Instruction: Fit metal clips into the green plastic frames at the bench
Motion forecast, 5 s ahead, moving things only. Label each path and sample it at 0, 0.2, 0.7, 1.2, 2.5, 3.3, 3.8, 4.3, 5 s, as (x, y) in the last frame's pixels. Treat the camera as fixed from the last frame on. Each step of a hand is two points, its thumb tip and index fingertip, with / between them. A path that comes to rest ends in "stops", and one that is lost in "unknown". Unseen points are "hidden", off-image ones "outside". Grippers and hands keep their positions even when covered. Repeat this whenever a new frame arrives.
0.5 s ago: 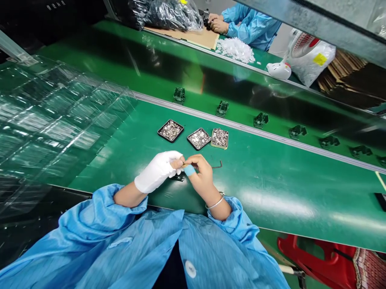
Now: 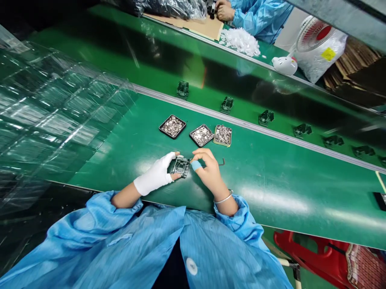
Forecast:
left hand: (182, 174)/(180, 153) (180, 168)/(182, 155) (182, 172)/(184, 160) (182, 176)/(185, 162) (185, 169)/(186, 157) (177, 162)/(181, 155) (174, 157)/(177, 153) (174, 154)/(176, 151) (189, 148)/(187, 150)
right hand: (195, 160)/(194, 162) (192, 163)/(189, 166) (189, 167)/(184, 168) (190, 167)/(186, 168) (194, 169)/(186, 161) (207, 138)/(202, 134) (205, 137)/(200, 135) (209, 138)/(201, 133) (190, 145)/(187, 139)

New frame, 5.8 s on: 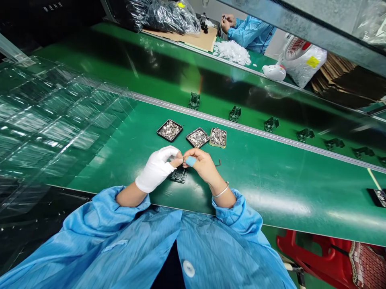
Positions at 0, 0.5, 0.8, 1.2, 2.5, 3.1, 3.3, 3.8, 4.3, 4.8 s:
green plastic frame: (179, 175) (179, 175) (177, 168) (180, 169) (185, 167) (184, 170) stops
thin L-shaped metal tool: (217, 165) (217, 165) (217, 165) (217, 165) (202, 167) (194, 165) (195, 168) stops
left hand: (182, 157)/(180, 160) (179, 180)/(180, 157) (181, 171)/(181, 159) (182, 173)/(182, 159) (180, 174)/(183, 159) stops
right hand: (183, 159)/(184, 159) (193, 161)/(193, 162) (188, 165)/(185, 168) (192, 166)/(185, 164) (211, 168)/(202, 167) (202, 171)/(194, 170) (203, 174)/(195, 174) stops

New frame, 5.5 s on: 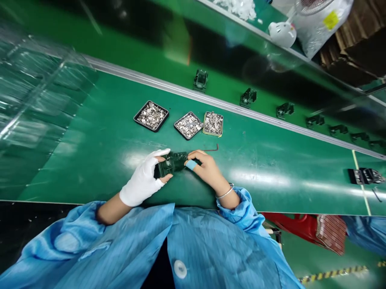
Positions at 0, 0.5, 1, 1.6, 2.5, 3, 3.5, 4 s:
green plastic frame: (171, 164) (176, 166) (177, 169) (176, 175) (175, 169) (179, 170) (178, 166) (156, 69)
left hand: (172, 176)/(167, 159) (174, 175)/(175, 154) (170, 171)/(170, 149) (178, 162)/(172, 170) (173, 161)/(177, 157) (176, 160)/(175, 151) (158, 157)/(155, 143) (158, 78)/(149, 67)
right hand: (187, 161)/(187, 162) (217, 135)/(213, 133) (224, 131)/(218, 129) (185, 171)/(175, 165) (184, 163)/(178, 161) (182, 161)/(180, 156) (174, 178)/(173, 153) (184, 164)/(185, 144)

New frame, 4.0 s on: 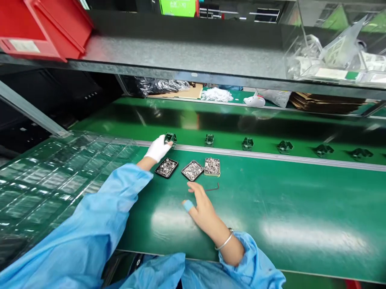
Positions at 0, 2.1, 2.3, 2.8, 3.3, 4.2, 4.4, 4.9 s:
green plastic frame: (171, 139) (184, 136) stops
green plastic frame: hidden hidden (171, 190) (179, 210) (180, 210) (175, 220) (175, 220) (173, 209)
right hand: (186, 201)/(187, 183) (167, 196)/(174, 173) (166, 200)/(173, 174) (179, 216)/(174, 192) (182, 207)/(177, 191) (183, 202)/(188, 199) (181, 204)/(183, 204) (184, 203)/(187, 207)

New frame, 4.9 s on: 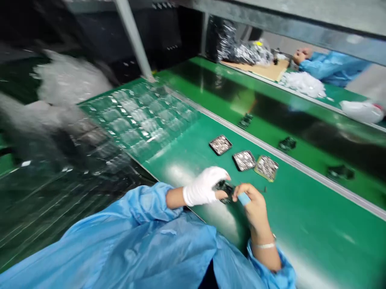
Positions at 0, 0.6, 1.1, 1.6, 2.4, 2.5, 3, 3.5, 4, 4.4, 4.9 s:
left hand: (231, 201)/(230, 184) (224, 195)/(225, 182) (226, 199)/(227, 184) (225, 194)/(230, 183) (228, 193)/(231, 181) (229, 196)/(230, 180) (224, 187)/(224, 185) (218, 176)/(218, 171) (216, 172)/(217, 171) (232, 185)/(227, 190) (224, 198)/(224, 181)
right hand: (237, 192)/(237, 197) (234, 192)/(232, 193) (234, 193)/(230, 193) (235, 193)/(232, 192) (237, 193)/(233, 187) (236, 193)/(232, 185) (231, 195)/(224, 185) (246, 164)/(240, 161) (247, 166)/(241, 164) (231, 186)/(225, 187) (235, 192)/(233, 193)

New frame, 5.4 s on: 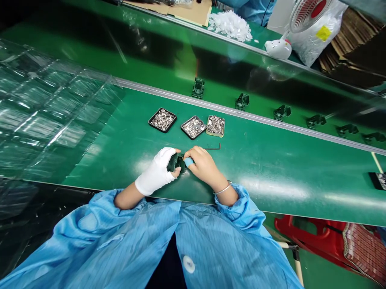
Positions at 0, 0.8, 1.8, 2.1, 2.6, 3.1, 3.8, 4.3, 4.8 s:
green plastic frame: (177, 163) (178, 170) (179, 160) (179, 160) (179, 161) (178, 155) (184, 161) stops
thin L-shaped metal tool: (212, 149) (212, 149) (196, 155) (195, 155) (197, 157) (212, 153) stops
left hand: (180, 166)/(180, 153) (176, 159)/(176, 162) (177, 168)/(175, 152) (178, 168)/(176, 153) (178, 168)/(174, 154) (178, 165)/(172, 143) (178, 167)/(179, 148) (184, 149)/(180, 156) (180, 157)/(184, 152)
right hand: (189, 160)/(183, 160) (185, 163)/(179, 162) (196, 159)/(189, 159) (197, 159)/(189, 159) (195, 159)/(190, 160) (183, 166)/(179, 165) (225, 124)/(221, 122) (189, 158)/(182, 158) (191, 157)/(185, 156)

